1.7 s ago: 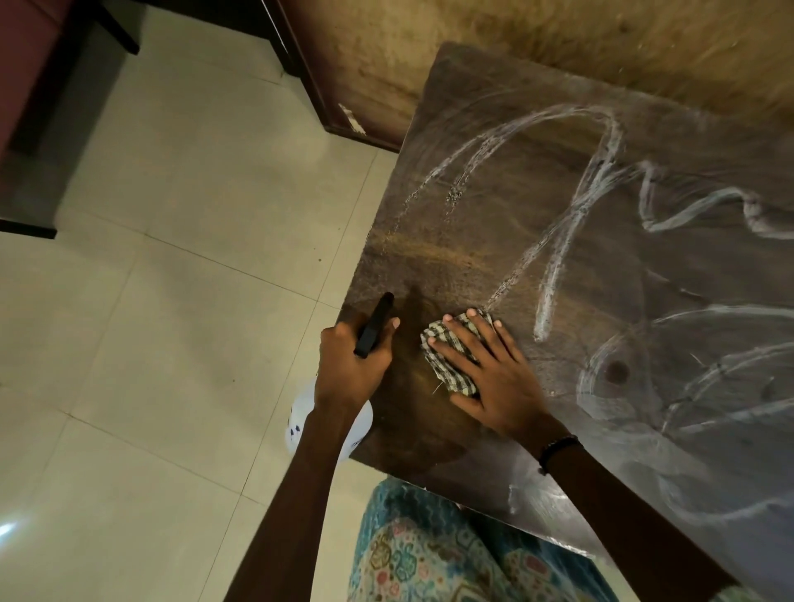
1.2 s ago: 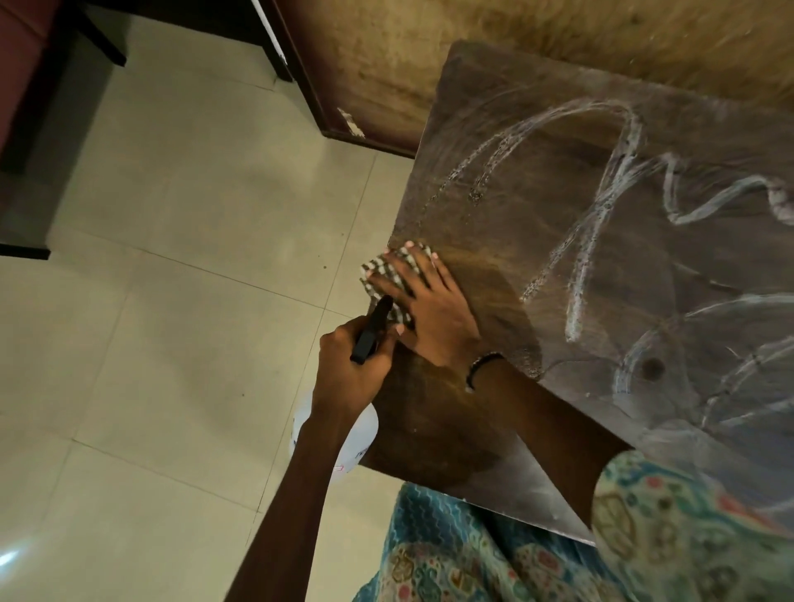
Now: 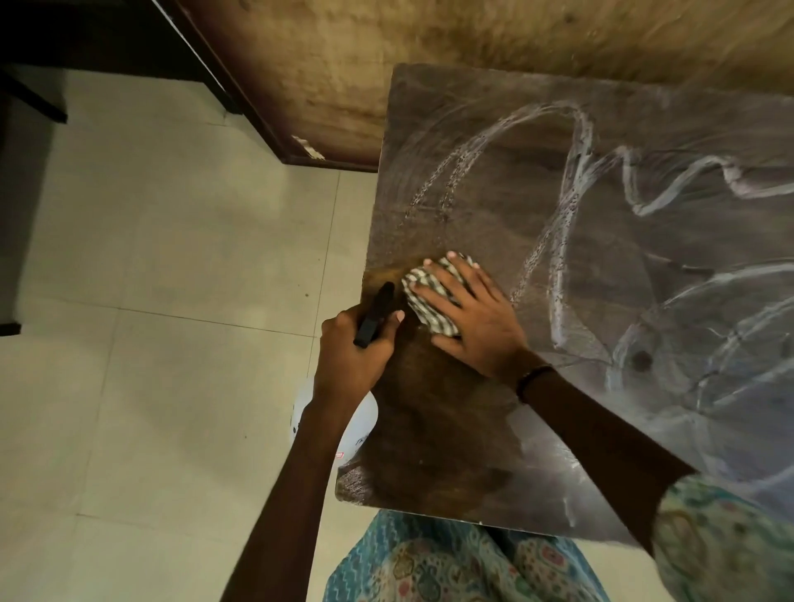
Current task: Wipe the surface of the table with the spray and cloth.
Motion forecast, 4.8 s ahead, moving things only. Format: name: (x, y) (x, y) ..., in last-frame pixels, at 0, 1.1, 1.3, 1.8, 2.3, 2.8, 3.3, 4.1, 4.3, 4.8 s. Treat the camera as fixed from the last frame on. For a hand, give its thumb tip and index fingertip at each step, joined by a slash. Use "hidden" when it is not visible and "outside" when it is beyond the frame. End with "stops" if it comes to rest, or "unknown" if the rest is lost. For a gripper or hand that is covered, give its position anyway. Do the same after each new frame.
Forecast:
white spray bottle with black nozzle: (344, 389) (370, 360) (363, 360) (353, 353) (345, 343) (360, 320) (399, 287) (381, 279) stops
green and white checkered cloth: (438, 293) (471, 309) (472, 304) (400, 231) (452, 249) (446, 272) (476, 205) (473, 193) (440, 154) (459, 196)
left hand: (398, 308)/(388, 319) (426, 277)/(404, 293) (416, 276)/(397, 293) (396, 267)/(382, 280) (393, 259)/(380, 272) (416, 243)/(400, 256) (456, 206)/(433, 224) (425, 191)/(408, 207) (427, 187)/(408, 203) (426, 189)/(413, 203)
right hand: (431, 332)/(419, 279) (468, 350)/(449, 293) (471, 345)/(450, 290) (396, 270)/(380, 225) (458, 288)/(430, 241) (455, 312)/(421, 271) (468, 239)/(456, 190) (466, 226)/(452, 178) (428, 183)/(423, 139) (463, 231)/(438, 190)

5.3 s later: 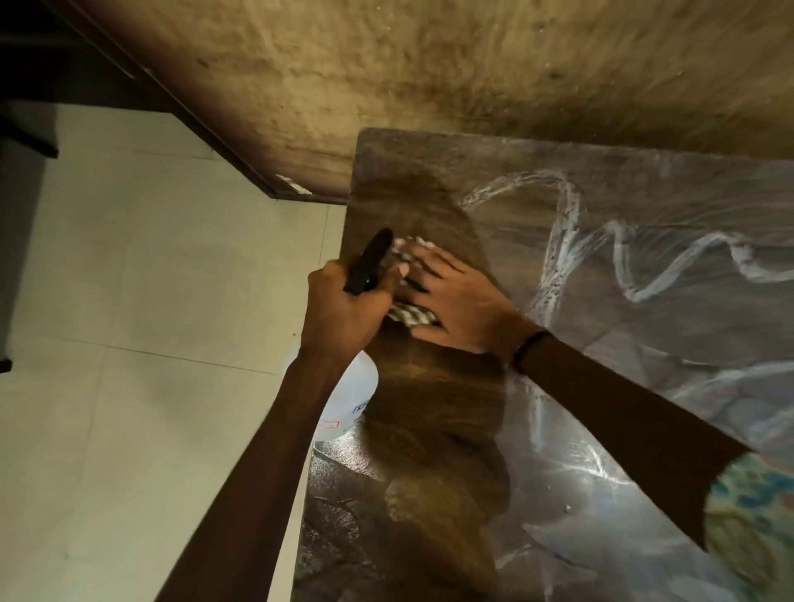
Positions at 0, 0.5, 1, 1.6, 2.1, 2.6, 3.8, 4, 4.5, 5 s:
white spray bottle with black nozzle: (340, 355) (351, 302) (331, 326) (320, 368) (462, 326) (495, 307) (480, 396) (502, 436) (528, 481) (510, 490)
green and white checkered cloth: (409, 281) (462, 178) (407, 224) (418, 251) (526, 255) (592, 230) (565, 245) (625, 202) (605, 223) (514, 316)
left hand: (403, 260)/(387, 274) (416, 199)/(388, 211) (385, 224)/(374, 245) (388, 273)/(376, 292) (556, 247)/(535, 263) (592, 226)/(543, 229) (568, 317)/(527, 330) (581, 356)/(554, 371) (594, 392)/(570, 422) (572, 394)/(556, 413)
right hand: (407, 320)/(386, 275) (453, 210)/(442, 161) (404, 264)/(387, 217) (409, 287)/(398, 238) (508, 293)/(504, 245) (580, 268)/(571, 213) (563, 285)/(544, 230) (607, 228)/(608, 175) (602, 258)/(583, 209) (517, 367)/(493, 311)

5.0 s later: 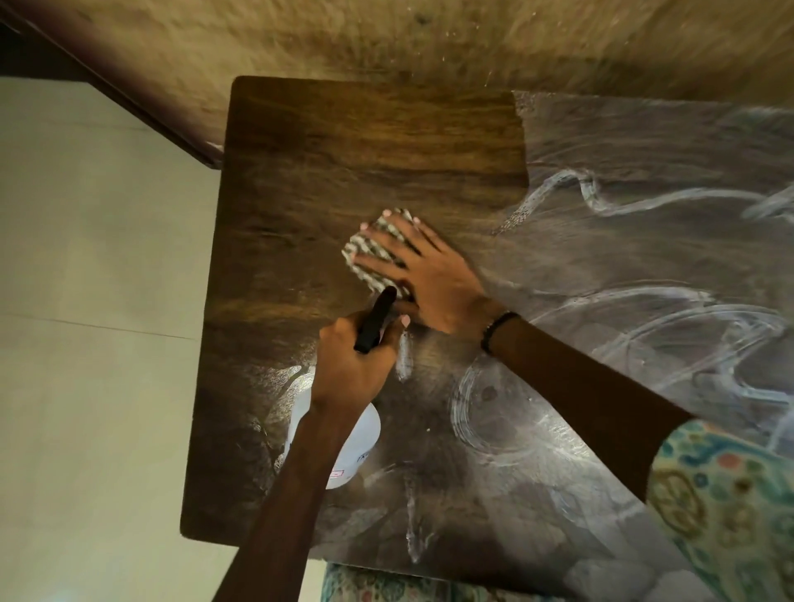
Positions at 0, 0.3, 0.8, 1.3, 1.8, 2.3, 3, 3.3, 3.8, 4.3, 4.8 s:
white spray bottle with black nozzle: (344, 401) (336, 408) (319, 443) (333, 492) (319, 506) (310, 502) (303, 532) (306, 557) outside outside outside
green and white checkered cloth: (380, 253) (470, 226) (431, 285) (385, 267) (394, 273) (402, 360) (440, 371) (440, 296) (466, 359) (464, 370) (351, 468)
left hand: (407, 314)/(395, 334) (395, 320)/(383, 343) (382, 351)/(369, 368) (407, 410)/(390, 410) (391, 426)/(371, 410) (379, 425)/(362, 422) (375, 459)/(358, 453) (374, 483)/(359, 480) (409, 529)/(394, 533) (416, 551)/(400, 550) (385, 553)/(375, 548)
right hand: (383, 301)/(361, 249) (464, 260)/(449, 207) (433, 323)/(409, 272) (384, 302)/(367, 255) (400, 308)/(374, 266) (407, 397)/(380, 353) (438, 407)/(418, 356) (415, 322)/(425, 269) (460, 391)/(448, 338) (451, 401)/(444, 347) (359, 504)/(329, 467)

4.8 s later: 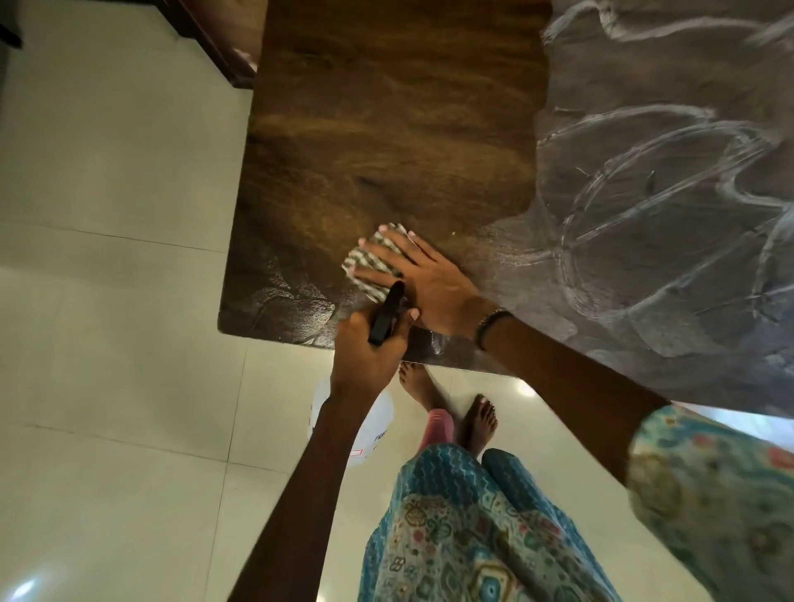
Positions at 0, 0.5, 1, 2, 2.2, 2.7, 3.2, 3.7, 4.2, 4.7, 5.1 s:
white spray bottle with black nozzle: (361, 387) (363, 408) (364, 446) (312, 444) (290, 449) (310, 438) (400, 441) (496, 459) (490, 435) (509, 428) (526, 408)
green and white checkered cloth: (380, 263) (407, 220) (462, 218) (358, 299) (307, 319) (412, 265) (464, 287) (491, 255) (536, 350) (539, 335) (629, 328)
left hand: (414, 309)/(404, 316) (414, 332)/(403, 346) (414, 372)/(399, 390) (342, 360)/(337, 383) (318, 365)/(319, 387) (350, 359)/(342, 376) (444, 363)/(436, 372) (562, 400)/(545, 416) (537, 366)/(524, 385) (564, 356)/(549, 368) (587, 338)/(566, 354)
right hand: (387, 297)/(359, 263) (398, 254)/(386, 209) (445, 243)/(444, 197) (348, 332)/(340, 286) (313, 355)/(292, 322) (400, 292)/(396, 244) (469, 316)/(441, 277) (501, 285)/(469, 252) (540, 385)/(508, 350) (544, 366)/(521, 326) (622, 359)/(609, 308)

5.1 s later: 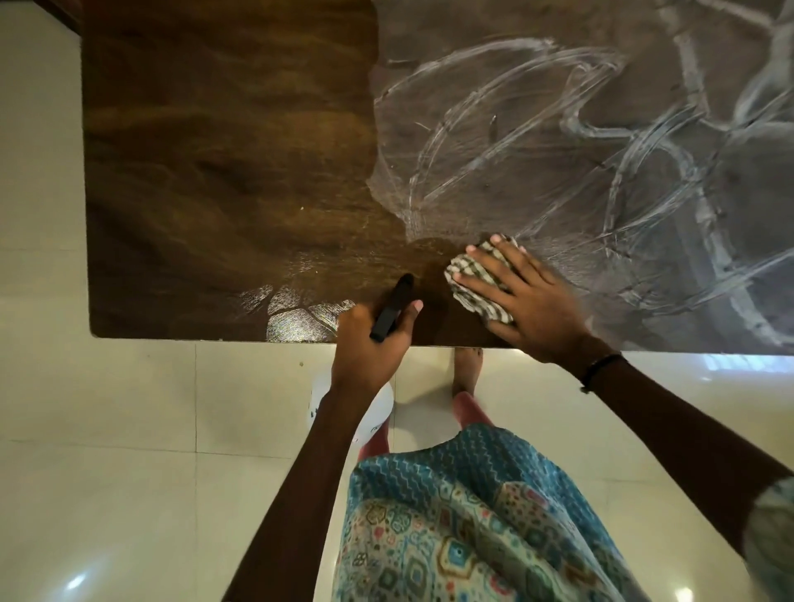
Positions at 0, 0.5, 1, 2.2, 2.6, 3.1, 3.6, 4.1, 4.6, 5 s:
white spray bottle with black nozzle: (362, 374) (386, 345) (390, 333) (329, 271) (306, 262) (328, 232) (362, 205) (324, 195) (313, 148) (307, 130)
green and white checkered cloth: (483, 281) (513, 296) (509, 278) (408, 177) (485, 179) (456, 213) (499, 160) (495, 104) (438, 149) (403, 40)
left hand: (418, 298)/(406, 316) (457, 273)/(433, 292) (449, 252)/(431, 274) (390, 191)/(378, 214) (369, 188)/(358, 207) (404, 161)/(381, 186) (440, 120)/(413, 150) (400, 96)/(375, 130) (381, 74)/(357, 77) (372, 47)/(348, 61)
right hand: (481, 313)/(461, 264) (510, 328)/(493, 279) (505, 311)/(490, 260) (400, 210)/(389, 158) (461, 202)/(474, 150) (442, 245)/(439, 190) (471, 185)/(487, 135) (467, 133)/(484, 79) (429, 186)/(420, 133) (386, 73)/(392, 20)

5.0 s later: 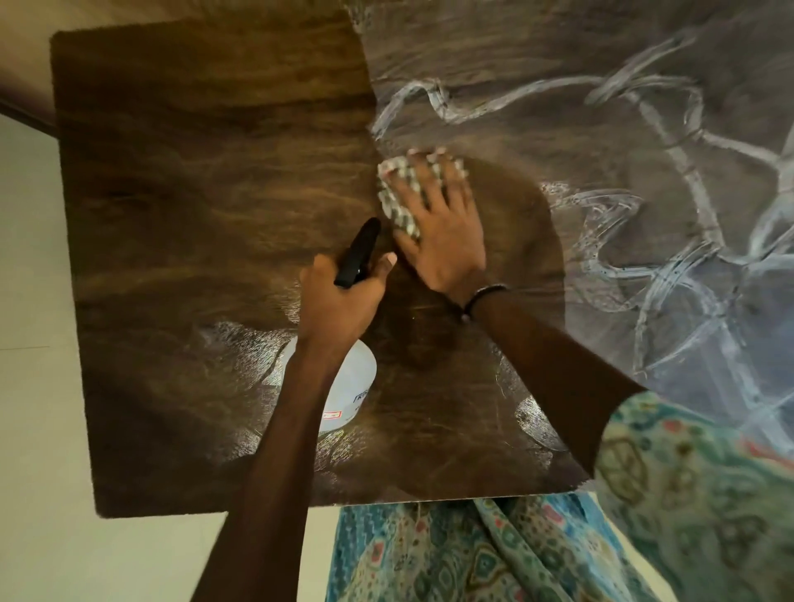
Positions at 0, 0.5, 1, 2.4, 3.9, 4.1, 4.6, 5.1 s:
white spray bottle with black nozzle: (335, 344) (345, 304) (385, 255) (343, 198) (398, 273) (452, 251) (523, 193) (521, 168)
green and white checkered cloth: (413, 194) (476, 199) (498, 201) (471, 97) (517, 185) (522, 179) (554, 161) (578, 20)
left hand: (396, 247)/(373, 270) (405, 208)/(380, 225) (450, 155)/(426, 188) (397, 84)/(370, 107) (470, 170)/(448, 207) (531, 153)/(502, 182) (603, 93)/(569, 114) (598, 62)/(569, 96)
right hand: (398, 228)/(400, 173) (459, 227)/(459, 173) (485, 234)/(477, 180) (459, 134)/(452, 77) (508, 222)/(494, 167) (512, 214)/(501, 158) (536, 199)/(532, 141) (557, 48)/outside

